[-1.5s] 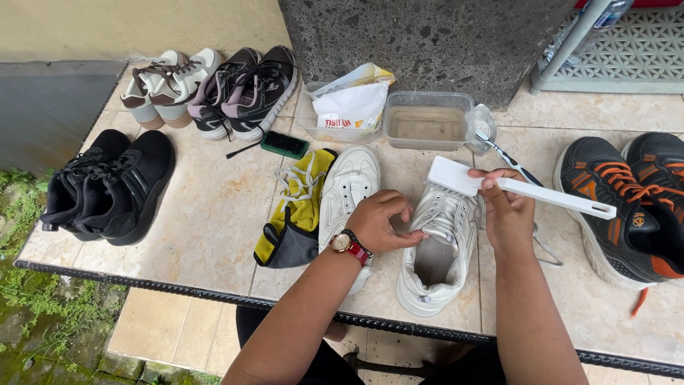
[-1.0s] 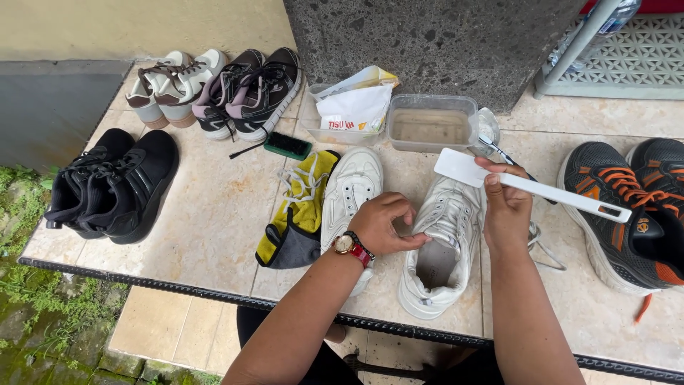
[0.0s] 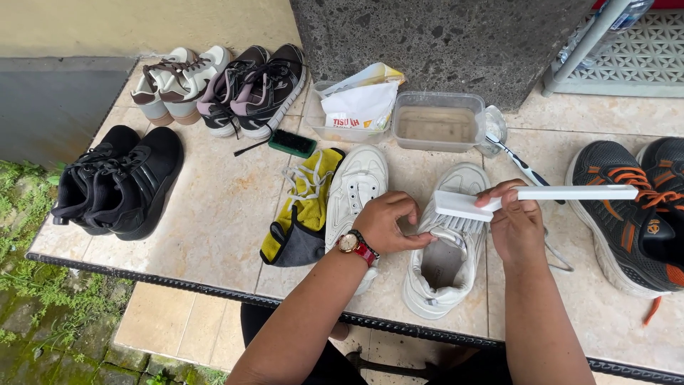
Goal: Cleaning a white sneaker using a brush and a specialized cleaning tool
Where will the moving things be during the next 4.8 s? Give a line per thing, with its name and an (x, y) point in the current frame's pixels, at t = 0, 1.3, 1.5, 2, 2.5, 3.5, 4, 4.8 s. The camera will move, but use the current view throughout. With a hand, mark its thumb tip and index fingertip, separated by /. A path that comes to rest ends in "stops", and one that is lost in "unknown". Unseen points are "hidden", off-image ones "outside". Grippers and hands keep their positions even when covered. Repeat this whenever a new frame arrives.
white long-handled brush: (532, 194) (539, 186) (527, 193) (529, 190) (564, 192) (576, 201) (583, 199) (513, 225)
left hand: (432, 234)/(408, 226) (435, 238)/(404, 228) (436, 242)/(405, 228) (435, 240)/(406, 227) (436, 245)/(439, 209) (427, 227)/(425, 221) stops
right hand: (517, 190)/(498, 195) (531, 182)/(501, 180) (501, 184)/(486, 182) (505, 186)/(487, 184) (543, 184)/(529, 185) (510, 206)/(505, 189) (521, 192)/(494, 187) (462, 205)/(460, 195)

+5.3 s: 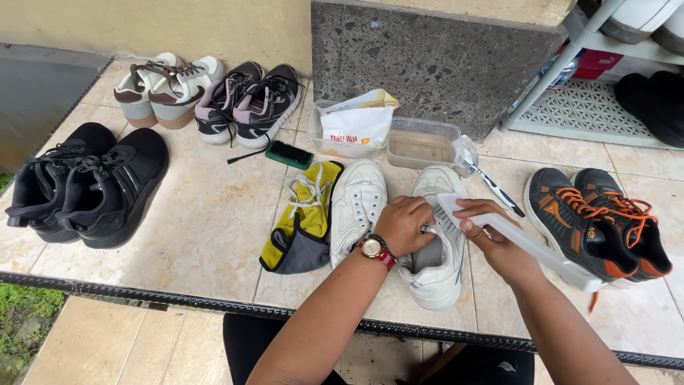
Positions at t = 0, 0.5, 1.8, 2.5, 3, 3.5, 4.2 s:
white long-handled brush: (513, 233) (508, 241) (513, 256) (533, 296) (518, 282) (504, 221) (512, 188)
right hand: (462, 218)/(457, 212) (466, 218)/(458, 214) (480, 231)/(476, 232) (493, 262)/(489, 263) (482, 252)/(479, 250) (487, 199)/(483, 190) (481, 172)/(473, 171)

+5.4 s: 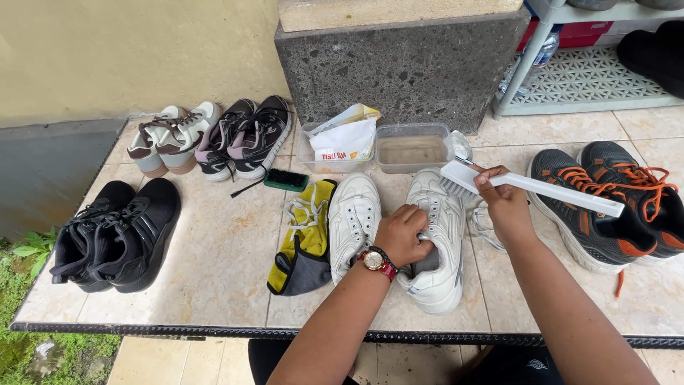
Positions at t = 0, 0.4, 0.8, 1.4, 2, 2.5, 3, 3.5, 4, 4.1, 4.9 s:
white long-handled brush: (529, 185) (501, 194) (503, 175) (508, 185) (499, 180) (524, 201) (510, 183) (493, 162) (489, 165) (496, 170) (524, 232)
right hand: (476, 175)/(474, 179) (455, 183)/(455, 186) (462, 164)/(459, 167) (470, 170)/(469, 173) (468, 162)/(463, 164) (480, 184)/(477, 189) (464, 171)/(462, 176) (452, 155)/(447, 164) (453, 154)/(445, 163) (456, 158)/(449, 167) (490, 209)/(482, 213)

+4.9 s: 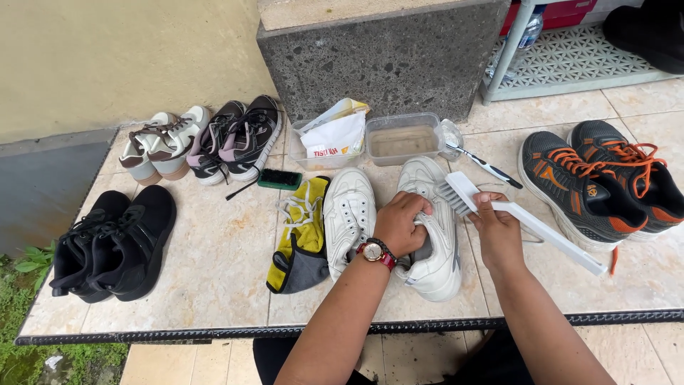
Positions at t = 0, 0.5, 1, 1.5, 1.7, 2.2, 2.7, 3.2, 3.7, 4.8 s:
white long-handled brush: (520, 215) (524, 230) (502, 237) (502, 233) (505, 260) (511, 249) (524, 246) (542, 234) (511, 277) (522, 228)
left hand: (419, 225)/(426, 214) (416, 223)/(427, 213) (418, 222)/(425, 213) (416, 221)/(424, 214) (416, 221)/(424, 214) (417, 221)/(419, 212) (417, 221)/(418, 213) (416, 221)/(418, 215) (414, 221)/(421, 213) (411, 212)/(420, 206)
right hand: (486, 193)/(478, 198) (487, 208)/(478, 210) (473, 213)/(470, 210) (477, 208)/(471, 200) (475, 232)/(469, 220) (468, 229)/(461, 223) (471, 228)/(466, 224) (480, 218)/(476, 212) (469, 247)/(471, 233) (490, 200)/(487, 185)

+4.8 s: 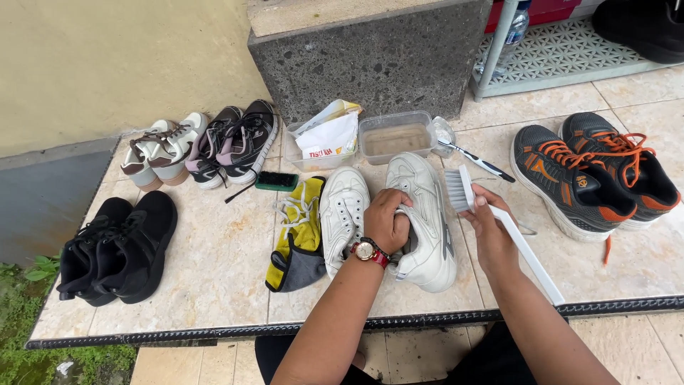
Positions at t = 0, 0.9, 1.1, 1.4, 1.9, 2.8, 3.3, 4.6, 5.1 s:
white long-handled brush: (509, 227) (483, 173) (494, 198) (520, 215) (478, 167) (492, 141) (493, 131) (498, 162) (505, 217)
left hand: (400, 213)/(409, 207) (413, 229)/(413, 215) (413, 229)/(410, 216) (412, 227)/(407, 215) (416, 228)/(405, 217) (420, 229)/(408, 218) (418, 225)/(405, 216) (420, 233)/(405, 220) (418, 233)/(403, 221)
right hand: (477, 199)/(474, 185) (447, 156)/(446, 153) (455, 183)/(452, 180) (474, 195)/(468, 191) (432, 168)/(428, 164) (438, 153)/(435, 152) (440, 148)/(436, 148) (447, 159)/(440, 158) (459, 203)/(454, 200)

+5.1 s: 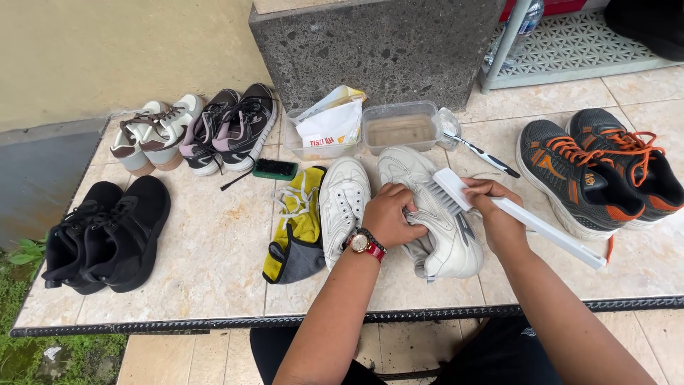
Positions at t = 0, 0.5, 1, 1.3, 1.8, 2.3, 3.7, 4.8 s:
white long-handled brush: (515, 212) (502, 199) (521, 228) (532, 251) (507, 196) (552, 273) (547, 242) (521, 256)
right hand: (468, 196)/(462, 193) (455, 180)/(456, 181) (473, 209)/(476, 209) (482, 230)/(484, 228) (466, 178)/(466, 178) (501, 241)/(502, 246) (492, 214)/(493, 221) (474, 232)/(480, 234)

